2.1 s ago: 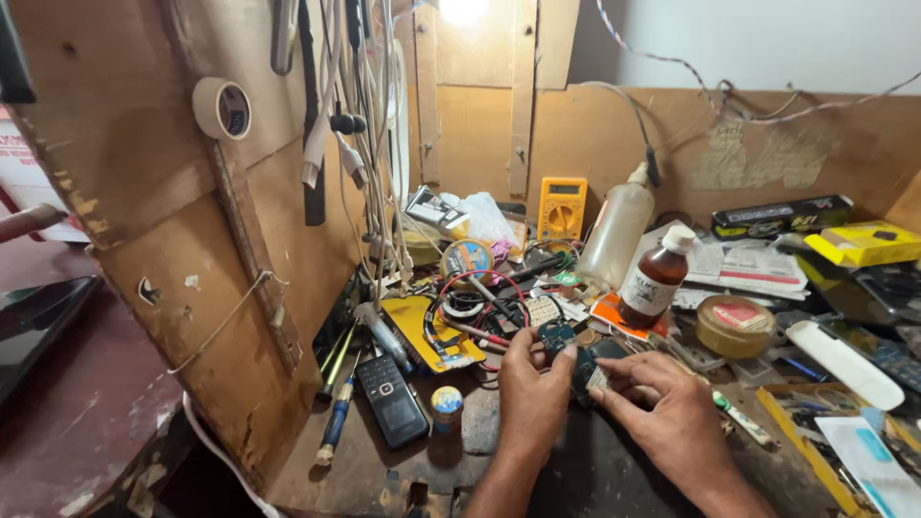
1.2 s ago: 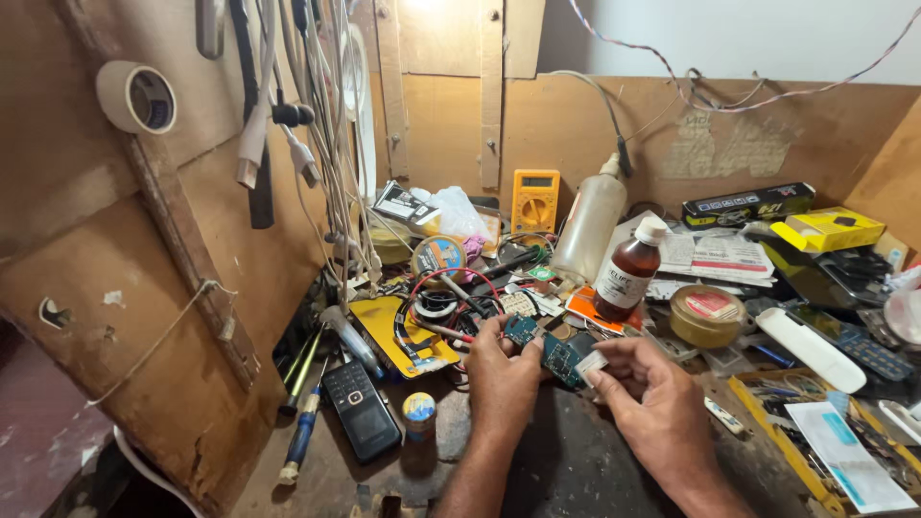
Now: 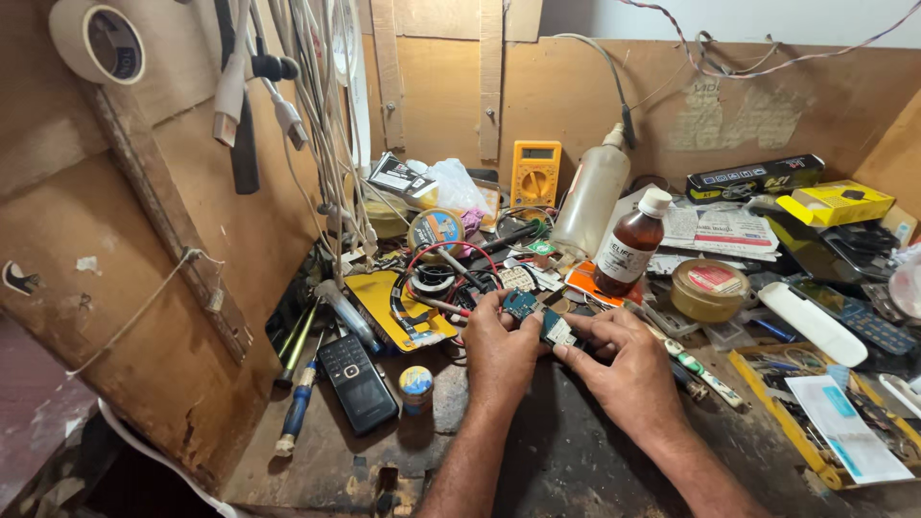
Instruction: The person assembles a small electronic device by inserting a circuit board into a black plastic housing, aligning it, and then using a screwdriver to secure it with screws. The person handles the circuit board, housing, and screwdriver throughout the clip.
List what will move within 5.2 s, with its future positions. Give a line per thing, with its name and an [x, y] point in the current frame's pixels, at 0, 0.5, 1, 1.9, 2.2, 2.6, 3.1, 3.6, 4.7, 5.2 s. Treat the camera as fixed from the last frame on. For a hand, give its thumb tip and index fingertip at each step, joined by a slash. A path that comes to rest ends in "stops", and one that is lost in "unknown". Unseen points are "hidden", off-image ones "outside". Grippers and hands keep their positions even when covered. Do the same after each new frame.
green circuit board: [541, 319] [542, 319] [543, 321] [544, 319] [544, 320] [542, 318] [541, 321] [541, 322] [580, 306] [582, 309]
left hand: [536, 315]/[516, 293] [537, 315]/[519, 293] [538, 314]/[519, 294] [537, 315]/[521, 295] [538, 315]/[521, 295] [538, 316]/[519, 297] [531, 311]/[515, 294] [548, 320]/[514, 289] [584, 332]/[575, 333] [579, 334]/[569, 333]
right hand: [558, 353]/[564, 319] [558, 356]/[563, 319] [557, 355]/[564, 317] [567, 345]/[579, 318] [564, 344]/[574, 318] [562, 345]/[569, 320] [588, 330]/[587, 312] [589, 335]/[585, 317] [602, 319]/[598, 316] [606, 319]/[592, 316]

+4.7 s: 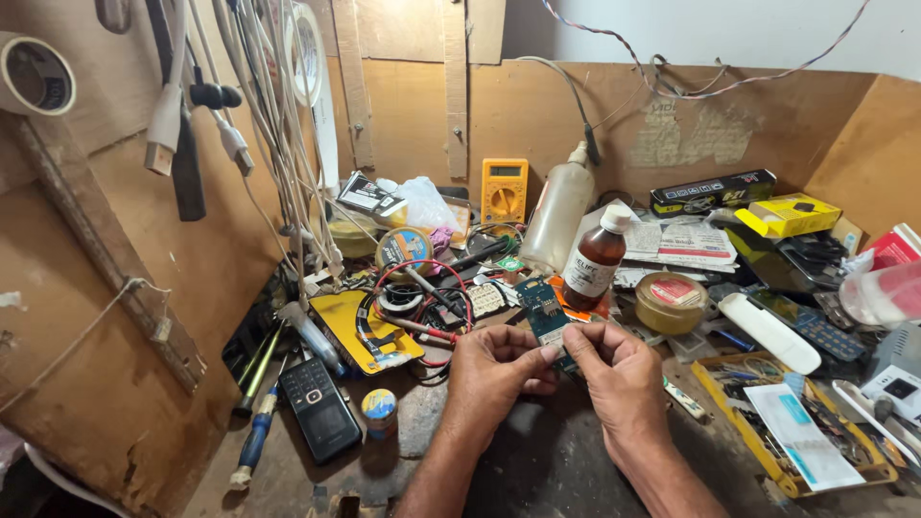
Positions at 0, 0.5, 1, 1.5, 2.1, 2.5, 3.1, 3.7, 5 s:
green circuit board: [548, 321] [550, 324] [550, 335] [548, 328] [547, 331] [548, 333] [551, 333] [569, 329] [589, 310]
phone front housing with white keypad: [489, 296] [489, 296] [489, 296] [489, 296] [489, 296] [489, 296] [489, 296] hidden [505, 309]
left hand: [552, 348]/[544, 348] [547, 349]/[539, 348] [550, 348]/[538, 353] [545, 342]/[541, 344] [547, 347]/[537, 349] [549, 348]/[537, 350] [548, 349]/[541, 349] [495, 289]/[494, 270] [486, 326]/[474, 318]
right hand: [569, 333]/[567, 331] [573, 333]/[561, 331] [568, 343]/[564, 347] [570, 338]/[560, 339] [566, 347]/[559, 340] [566, 348]/[562, 340] [564, 342]/[563, 331] [580, 335]/[581, 321] [600, 319]/[604, 306]

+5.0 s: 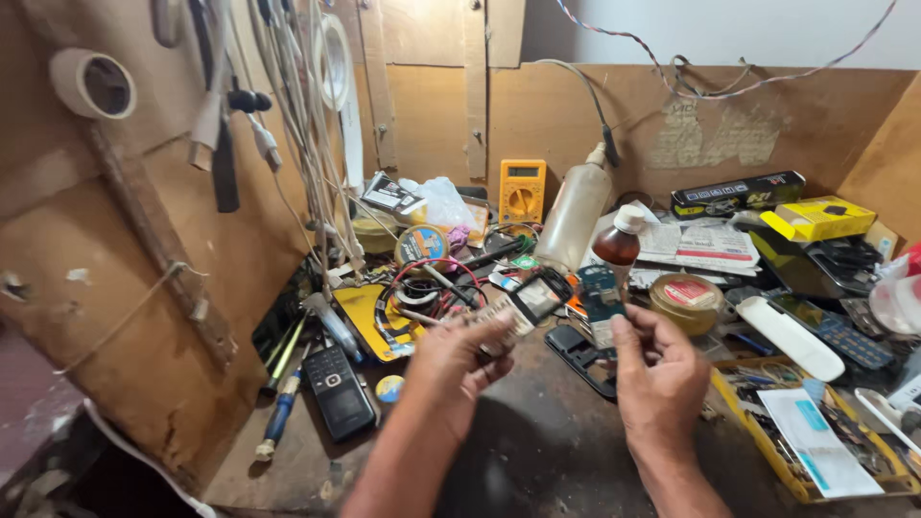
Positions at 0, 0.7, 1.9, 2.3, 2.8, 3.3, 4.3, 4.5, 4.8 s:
green circuit board: [604, 311] [571, 334] [535, 339] [532, 332] [534, 334] [538, 332] [565, 331] [581, 360] [557, 359]
phone front housing with white keypad: [521, 308] [535, 344] [535, 345] [531, 338] [533, 339] [537, 337] [567, 335] [581, 364] [558, 363]
left hand: [501, 323]/[490, 316] [512, 328]/[511, 302] [510, 331]/[513, 302] [501, 316]/[515, 302] [521, 316]/[519, 306] [524, 318]/[513, 298] [567, 338]/[542, 306] [580, 356]/[571, 345] [557, 333]/[556, 317]
right hand: [615, 320]/[620, 308] [587, 337]/[587, 325] [558, 328]/[567, 322] [527, 348]/[541, 314] [535, 347]/[548, 311] [552, 345]/[561, 343] [583, 334]/[598, 279] [589, 329]/[606, 273] [573, 339]/[582, 304]

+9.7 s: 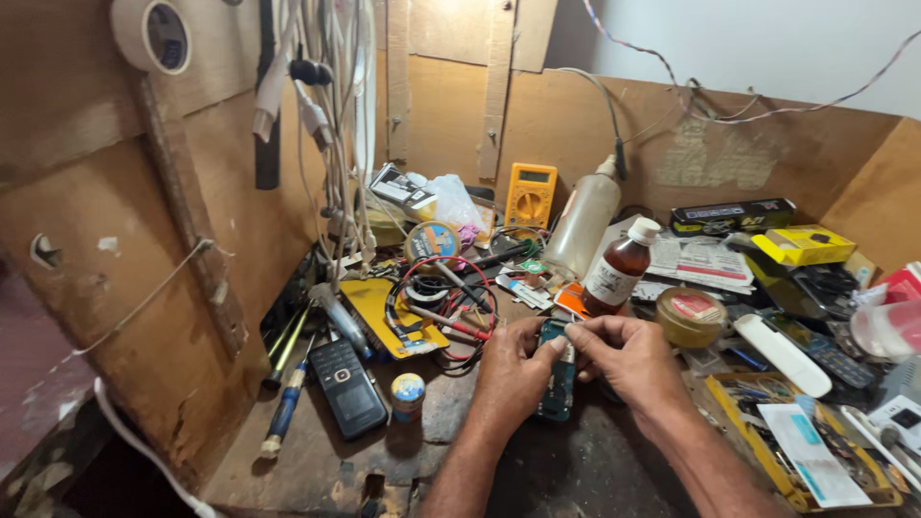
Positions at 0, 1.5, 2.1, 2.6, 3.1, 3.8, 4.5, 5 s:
green circuit board: [557, 371] [567, 327] [541, 341] [540, 341] [540, 343] [547, 347] [546, 344] hidden
phone front housing with white keypad: [557, 376] [567, 332] [539, 345] [538, 345] [539, 347] [546, 352] stops
black plastic back housing: hidden hidden [602, 365] [601, 355] [608, 380] [627, 357] [562, 336] [547, 346]
left hand: [562, 341]/[560, 335] [547, 323]/[534, 307] [525, 322]/[517, 309] [514, 311]/[521, 311] [514, 312]/[520, 312] [514, 313]/[525, 313] [498, 307]/[525, 317] [503, 307]/[528, 320]
right hand: [574, 332]/[570, 336] [592, 342]/[588, 343] [594, 388]/[616, 354] [611, 374]/[636, 355] [614, 380]/[643, 381] [645, 344]/[636, 349] [582, 349]/[579, 327] [556, 376]/[568, 342]

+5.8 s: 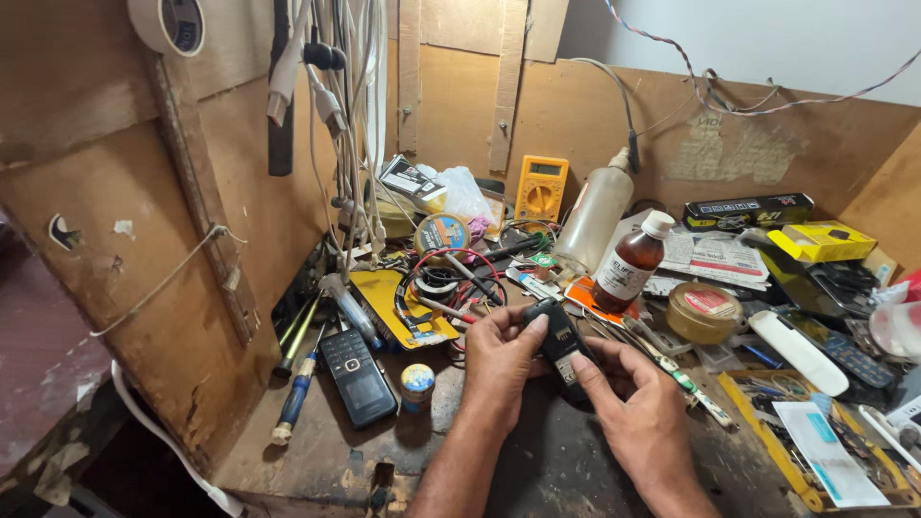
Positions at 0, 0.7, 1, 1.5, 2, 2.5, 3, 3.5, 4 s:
phone front housing with white keypad: [558, 355] [581, 352] [573, 350] [577, 344] [569, 343] [582, 359] [578, 342] [584, 343] [574, 330]
black plastic back housing: [563, 350] [581, 350] [573, 351] [577, 353] [568, 351] [582, 362] [577, 348] [584, 346] [574, 333]
left hand: [543, 319]/[543, 311] [572, 361]/[572, 344] [565, 362]/[570, 347] [563, 354]/[554, 339] [557, 350]/[553, 332] [577, 363]/[581, 346] [571, 343]/[573, 325] [590, 355]/[591, 332] [564, 336]/[569, 325]
right hand: [579, 362]/[583, 347] [598, 365]/[605, 350] [594, 357]/[602, 345] [606, 361]/[606, 347] [597, 365]/[601, 347] [594, 374]/[598, 361] [597, 363]/[603, 343] [600, 357]/[604, 335] [588, 342]/[590, 322]

